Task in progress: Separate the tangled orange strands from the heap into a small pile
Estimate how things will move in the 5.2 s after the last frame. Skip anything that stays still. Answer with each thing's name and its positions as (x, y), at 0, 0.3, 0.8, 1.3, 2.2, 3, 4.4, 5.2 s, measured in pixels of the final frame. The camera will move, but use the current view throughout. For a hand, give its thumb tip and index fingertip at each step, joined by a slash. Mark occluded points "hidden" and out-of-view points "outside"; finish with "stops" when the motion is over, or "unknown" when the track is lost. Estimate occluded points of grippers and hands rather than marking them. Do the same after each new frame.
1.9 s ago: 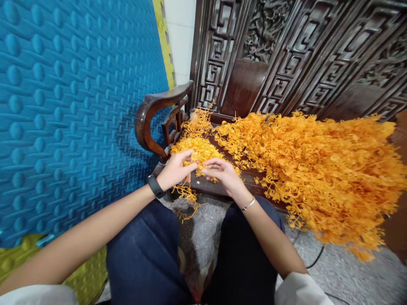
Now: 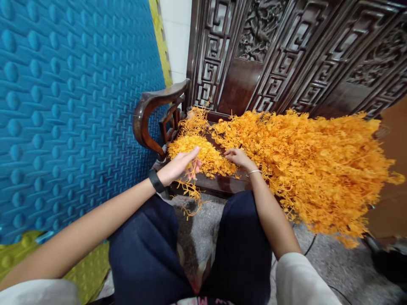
bare branching orange strand: (190, 188) (191, 187) (193, 188) (194, 186) (197, 186) (190, 188) (200, 185) (199, 199)
left hand: (201, 146)/(202, 167) (198, 144)/(202, 167) (200, 144)/(206, 174) (197, 140)/(207, 160) (212, 171)/(209, 149) (211, 160)/(208, 155) (219, 153)/(213, 160) (217, 175)/(215, 183)
right hand: (226, 157)/(224, 156) (227, 157)/(225, 158) (219, 148)/(216, 149) (194, 170)/(191, 161) (209, 156)/(214, 158) (213, 152)/(218, 145) (223, 142)/(234, 147) (226, 156)/(229, 152)

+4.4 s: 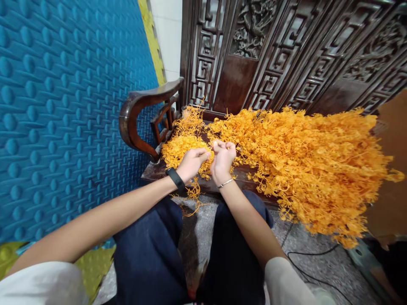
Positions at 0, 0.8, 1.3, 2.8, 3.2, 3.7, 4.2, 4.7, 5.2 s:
bare branching orange strand: (193, 188) (192, 203) (183, 188) (181, 188) (176, 188) (177, 192) (176, 188) stops
left hand: (213, 154)/(206, 162) (210, 177)/(209, 185) (197, 150)/(196, 151) (205, 164)/(201, 165) (202, 157)/(193, 164) (194, 159)/(190, 166) (196, 160)/(193, 166) (195, 158)/(193, 164) (195, 154)/(193, 157)
right hand: (217, 143)/(228, 147) (222, 157)/(224, 153) (230, 164)/(227, 162) (202, 157)/(208, 157) (200, 151)/(206, 148) (224, 144)/(228, 143) (225, 159)/(224, 160) (229, 162)/(227, 161) (216, 143)/(217, 142)

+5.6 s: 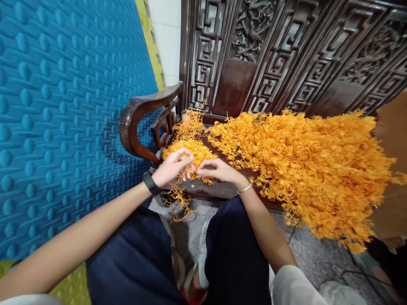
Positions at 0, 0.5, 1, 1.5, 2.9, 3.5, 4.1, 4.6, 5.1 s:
bare branching orange strand: (179, 193) (181, 191) (182, 193) (188, 190) (193, 181) (206, 169) (209, 164) (205, 160) (209, 160)
left hand: (197, 157)/(192, 159) (192, 150)/(189, 152) (195, 152)/(191, 153) (200, 170)/(200, 161) (191, 148)/(192, 152) (195, 154)/(202, 154) (203, 171)/(200, 175) (195, 156)/(180, 162) (194, 154)/(194, 159)
right hand: (198, 172)/(198, 175) (190, 171)/(191, 174) (187, 171)/(185, 175) (203, 158)/(197, 160) (203, 168)/(194, 162) (214, 153)/(209, 147) (236, 142)/(234, 135) (235, 141)/(231, 134) (236, 142)/(236, 135)

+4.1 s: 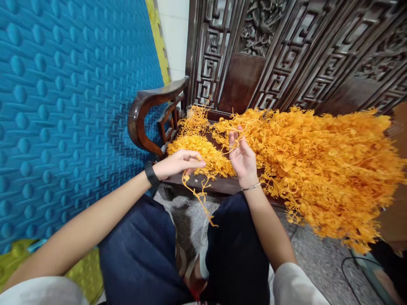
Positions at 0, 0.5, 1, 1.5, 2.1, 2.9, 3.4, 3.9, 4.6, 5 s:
bare branching orange strand: (213, 158) (210, 155) (214, 154) (215, 142) (216, 138) (215, 146) (197, 160) (229, 130) (209, 65) (190, 101)
left hand: (207, 165)/(204, 168) (200, 150)/(185, 156) (199, 148)/(199, 153) (186, 136)/(186, 141) (183, 127)/(181, 132) (192, 137)/(190, 137) (184, 135)/(182, 136) (198, 155)/(195, 152) (229, 181)/(228, 178) (216, 171)/(217, 170)
right hand: (241, 138)/(239, 130) (241, 136)/(236, 130) (241, 138)/(242, 130) (238, 140)/(242, 136) (235, 144)/(240, 144) (238, 145)/(240, 145) (201, 173)/(201, 140) (221, 132)/(227, 126) (207, 81)/(218, 67) (190, 101)/(195, 89)

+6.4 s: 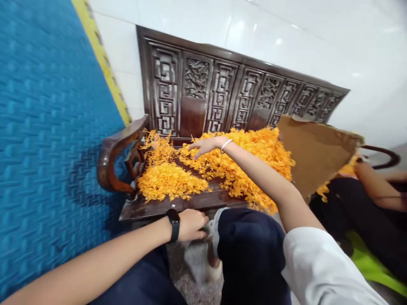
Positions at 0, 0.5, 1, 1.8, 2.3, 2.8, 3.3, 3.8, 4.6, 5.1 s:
leafy orange sprig: hidden hidden (191, 153) (207, 143) (211, 142) (207, 141) (218, 130) (232, 115) (246, 114) (240, 115)
right hand: (195, 159)/(188, 151) (208, 173)/(202, 170) (197, 168)/(193, 160) (215, 136)/(216, 141) (221, 133)/(223, 138) (220, 140)/(222, 140) (217, 128)/(218, 128) (229, 115)/(222, 116) (243, 112)/(236, 111) (237, 113)/(229, 114)

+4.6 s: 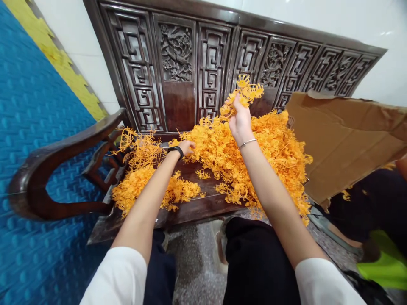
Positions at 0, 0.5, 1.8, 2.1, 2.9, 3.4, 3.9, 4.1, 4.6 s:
leafy orange sprig: (242, 96) (234, 98) (183, 148) (176, 187) (157, 201) (128, 223) (131, 241) (137, 246) (136, 245)
left hand: (195, 150)/(195, 148) (186, 154)/(181, 156) (173, 158)/(181, 166) (168, 166)/(177, 155) (148, 177)/(138, 174) (142, 180)/(148, 178) (161, 201)/(163, 196) (163, 213)/(165, 212) (161, 217)/(148, 229)
right hand: (237, 93)/(229, 94) (228, 96)/(219, 98) (178, 161)/(175, 148) (162, 183)/(165, 163) (172, 172)/(172, 161) (177, 162)/(172, 162) (159, 202)/(164, 189) (162, 213)/(163, 203) (165, 208)/(169, 206)

